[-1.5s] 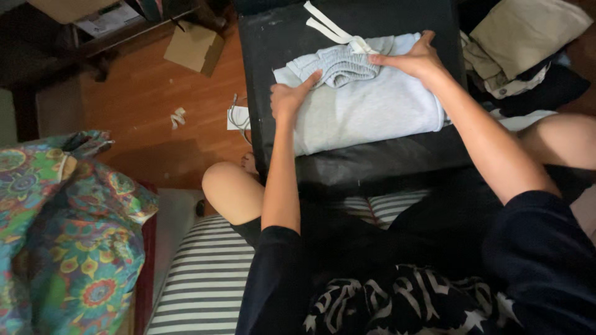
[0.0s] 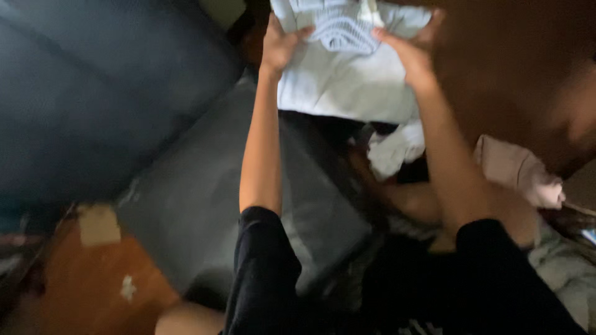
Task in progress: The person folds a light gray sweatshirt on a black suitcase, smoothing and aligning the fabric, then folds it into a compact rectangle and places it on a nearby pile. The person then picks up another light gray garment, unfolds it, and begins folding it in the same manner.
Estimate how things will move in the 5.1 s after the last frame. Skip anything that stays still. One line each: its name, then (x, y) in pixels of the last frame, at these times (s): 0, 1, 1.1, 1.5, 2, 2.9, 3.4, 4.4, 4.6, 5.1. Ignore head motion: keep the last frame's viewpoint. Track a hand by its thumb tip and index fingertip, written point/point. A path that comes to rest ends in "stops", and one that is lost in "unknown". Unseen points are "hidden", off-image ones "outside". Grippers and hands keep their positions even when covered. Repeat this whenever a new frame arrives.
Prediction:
light gray sweatpants: (352, 63) (364, 56) (377, 26) stops
light gray sweatpants: hidden hidden hidden hidden hidden (531, 180) (531, 180) (584, 179) (581, 159) (535, 126)
left hand: (310, 30)/(290, 10) (355, 18)/outside (362, 22)/outside (370, 31)/outside (371, 29)/outside outside outside (565, 147)/(557, 137) outside/(586, 106) (568, 87)/(558, 51)
right hand: (379, 32)/(430, 0) (388, 32)/outside (374, 33)/outside (365, 38)/(380, 8) (366, 41)/(382, 10) outside outside (561, 184)/(580, 137) (574, 171)/(590, 126) (539, 116)/(544, 82)

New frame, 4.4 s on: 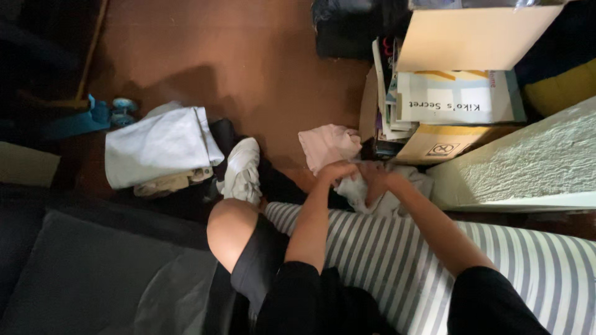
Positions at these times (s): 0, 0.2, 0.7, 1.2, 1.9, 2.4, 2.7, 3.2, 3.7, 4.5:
light gray sweatpants: (384, 193) (366, 187) (297, 200) (163, 232) outside outside outside outside outside outside
left hand: (357, 179)/(353, 171) (348, 164)/(343, 152) (274, 184)/(272, 150) (131, 276)/(117, 222) outside outside outside outside outside outside
right hand: (369, 208)/(362, 167) (363, 200)/(356, 161) (294, 193)/(286, 166) (143, 240)/(115, 226) outside outside (81, 333)/(55, 292) (91, 309)/(60, 303) outside/(53, 304) (75, 334)/(67, 329)

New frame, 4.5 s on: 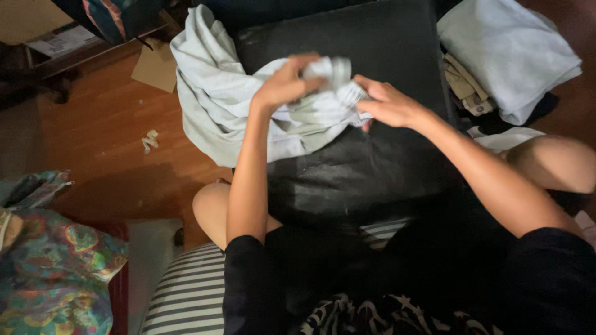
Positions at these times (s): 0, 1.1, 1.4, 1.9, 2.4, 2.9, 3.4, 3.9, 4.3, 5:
light gray sweatpants: (261, 102) (275, 100) (282, 99) (273, 104) (271, 103) (277, 84) (280, 95) stops
left hand: (327, 87)/(324, 63) (260, 9)/outside (285, 12)/outside (329, 64)/(319, 48) (290, 14)/(281, 2) (230, 11)/(228, 10) (282, 48)/(285, 24) (259, 15)/(262, 16) (268, 18)/(262, 1) (266, 18)/(264, 1)
right hand: (359, 109)/(350, 95) (354, 147)/(365, 145) (369, 130)/(377, 125) (358, 146)/(375, 141) (362, 136)/(359, 131) (389, 62)/(396, 63) (368, 120)/(372, 97) (370, 108)/(381, 102) (370, 115)/(382, 105) (369, 115)/(378, 110)

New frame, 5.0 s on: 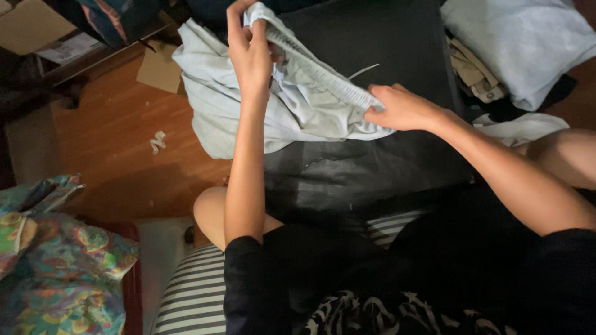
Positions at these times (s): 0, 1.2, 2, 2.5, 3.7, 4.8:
light gray sweatpants: (277, 91) (271, 97) (287, 92) (277, 96) (301, 65) (313, 86)
left hand: (260, 19)/(257, 2) (316, 30)/(326, 22) (372, 78)/(349, 64) (376, 88)/(351, 97) (290, 87)/(291, 39) (280, 124)/(269, 64)
right hand: (369, 112)/(378, 106) (333, 120)/(328, 97) (384, 59)/(372, 58) (375, 62)/(377, 48) (407, 44)/(436, 0) (385, 73)/(386, 49)

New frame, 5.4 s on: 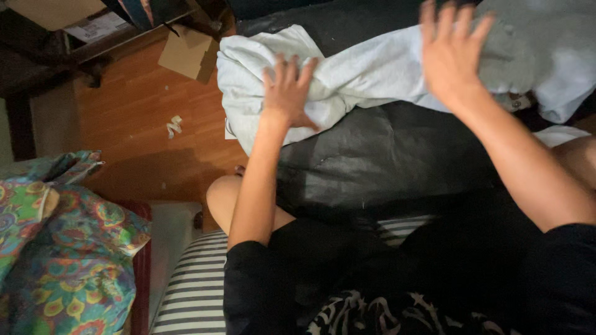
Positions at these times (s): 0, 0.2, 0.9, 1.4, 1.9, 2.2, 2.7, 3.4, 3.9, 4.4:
light gray sweatpants: (349, 76) (354, 80) (364, 85) (368, 89) (364, 69) (372, 94) (377, 108) (364, 72) (364, 68) (368, 56)
left hand: (316, 125)/(307, 57) (285, 123)/(279, 71) (343, 125)/(334, 73) (321, 115)/(328, 81) (280, 86)/(273, 50) (349, 114)/(337, 102) (329, 104)/(320, 72) (326, 113)/(331, 53) (240, 66)/(228, 48) (311, 83)/(317, 60)
right hand: (430, 66)/(428, 15) (384, 110)/(373, 61) (396, 89)/(364, 60) (406, 91)/(377, 59) (404, 80)/(377, 55) (413, 111)/(396, 77) (414, 129)/(405, 71) (417, 70)/(404, 43) (416, 101)/(404, 43) (388, 94)/(373, 66)

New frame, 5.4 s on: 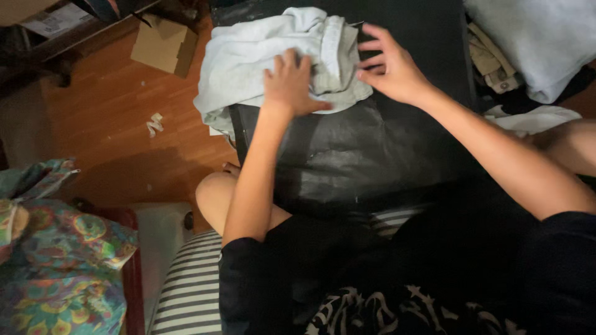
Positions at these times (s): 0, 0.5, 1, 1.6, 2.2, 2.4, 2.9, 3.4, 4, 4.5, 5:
light gray sweatpants: (279, 63) (276, 63) (304, 64) (303, 66) (316, 60) (317, 63) (315, 65) (334, 51) (337, 54) (345, 54) (345, 54)
left hand: (324, 105)/(308, 64) (344, 36)/(334, 25) (394, 100)/(396, 74) (324, 104)/(322, 63) (291, 69)/(281, 43) (286, 74)/(285, 46) (268, 85)/(266, 57) (275, 79)/(276, 58) (285, 81)/(284, 65) (265, 90)/(258, 63) (294, 83)/(296, 61)
right hand: (360, 79)/(368, 35) (359, 85)/(357, 70) (371, 90)/(371, 77) (363, 87)/(354, 72) (403, 49)/(399, 32) (373, 83)/(369, 54) (408, 103)/(385, 64) (455, 52)/(452, 23) (392, 67)/(386, 49) (402, 78)/(409, 50) (460, 41)/(455, 22)

